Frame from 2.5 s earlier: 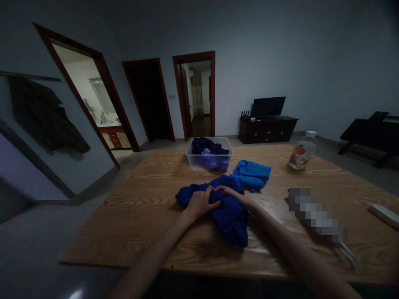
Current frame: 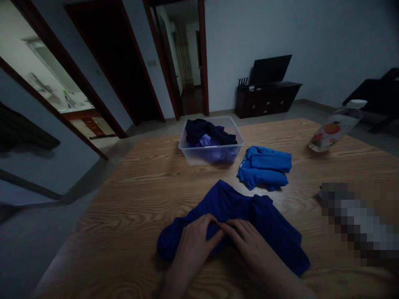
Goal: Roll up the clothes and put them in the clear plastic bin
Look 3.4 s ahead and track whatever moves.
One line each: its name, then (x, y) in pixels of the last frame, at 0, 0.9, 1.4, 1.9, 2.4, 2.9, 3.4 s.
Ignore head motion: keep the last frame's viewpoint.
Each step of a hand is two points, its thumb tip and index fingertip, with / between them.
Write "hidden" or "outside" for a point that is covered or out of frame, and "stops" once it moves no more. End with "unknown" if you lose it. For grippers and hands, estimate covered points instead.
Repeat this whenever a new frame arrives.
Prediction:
dark blue shirt: (232, 216) (232, 213) (231, 214) (230, 215) (229, 220) (227, 229) (229, 237)
left hand: (221, 230)/(219, 225) (215, 240)/(215, 221) (215, 240)/(215, 221) (219, 242)/(216, 228) (217, 236)/(214, 224) (220, 257)/(217, 233) (220, 264)/(218, 229)

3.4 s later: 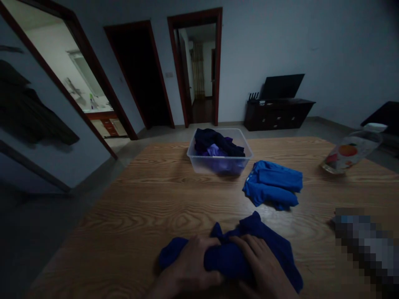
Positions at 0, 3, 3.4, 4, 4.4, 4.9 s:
dark blue shirt: (231, 254) (215, 196) (221, 187) (210, 160) (204, 145) (204, 145)
bright blue polo shirt with logo: (269, 194) (269, 194) (269, 194) (269, 194) (269, 194) (265, 185)
right hand: (249, 277)/(229, 240) (224, 189)/(216, 186) (231, 171)/(216, 175) unknown

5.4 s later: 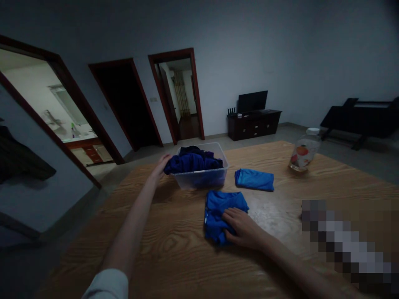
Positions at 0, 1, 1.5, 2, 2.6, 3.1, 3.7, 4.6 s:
dark blue shirt: (189, 162) (197, 165) stops
bright blue polo shirt with logo: (224, 213) (234, 230) (209, 233) (203, 213) (209, 229) (208, 230) (206, 229) (214, 236)
left hand: (174, 156)/(173, 156) (205, 207)/(206, 217) (197, 212)/(196, 215) (178, 195)/(175, 197) (193, 216)/(198, 222) (197, 216)/(193, 210) (183, 207)/(181, 208) (186, 217)/(185, 216)

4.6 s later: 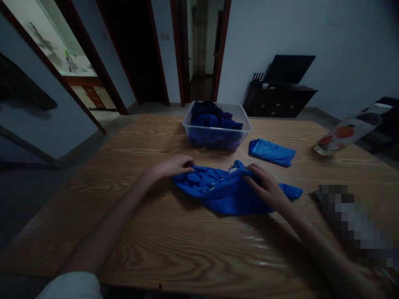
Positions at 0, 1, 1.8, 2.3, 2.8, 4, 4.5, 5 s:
bright blue polo shirt with logo: (229, 190) (225, 208) (230, 210) (211, 193) (209, 201) (205, 197) (209, 208) (211, 209)
left hand: (195, 169)/(194, 169) (195, 142)/(194, 147) (199, 141)/(200, 139) (112, 105)/(113, 99) (167, 141)/(168, 140) (187, 278)/(191, 253) (197, 274)/(203, 261) (206, 249)/(205, 248)
right hand: (245, 176)/(242, 175) (234, 199)/(225, 191) (262, 193)/(255, 194) (276, 207)/(260, 206) (247, 186)/(247, 182) (215, 268)/(210, 265) (228, 283)/(229, 268) (234, 275)/(222, 267)

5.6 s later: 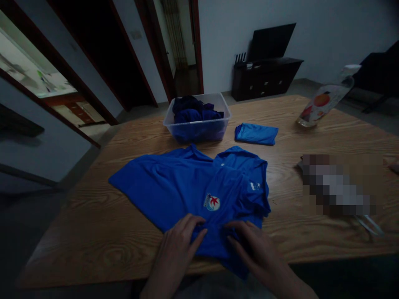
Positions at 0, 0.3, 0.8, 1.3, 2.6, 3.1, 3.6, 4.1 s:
bright blue polo shirt with logo: (196, 195) (196, 192) (195, 190) (194, 190) (194, 191) (190, 192) (192, 186) (193, 183)
left hand: (204, 232)/(206, 225) (222, 235)/(221, 219) (207, 218)/(207, 222) (210, 215)/(208, 213) (209, 219)/(207, 216) (206, 186)/(203, 181) (211, 176)/(211, 174) (212, 178)/(208, 173)
right hand: (233, 239)/(225, 229) (227, 231)/(218, 222) (217, 220)/(215, 208) (216, 216)/(210, 216) (214, 218)/(211, 216) (209, 190)/(208, 186) (217, 179)/(213, 177) (214, 178)/(213, 175)

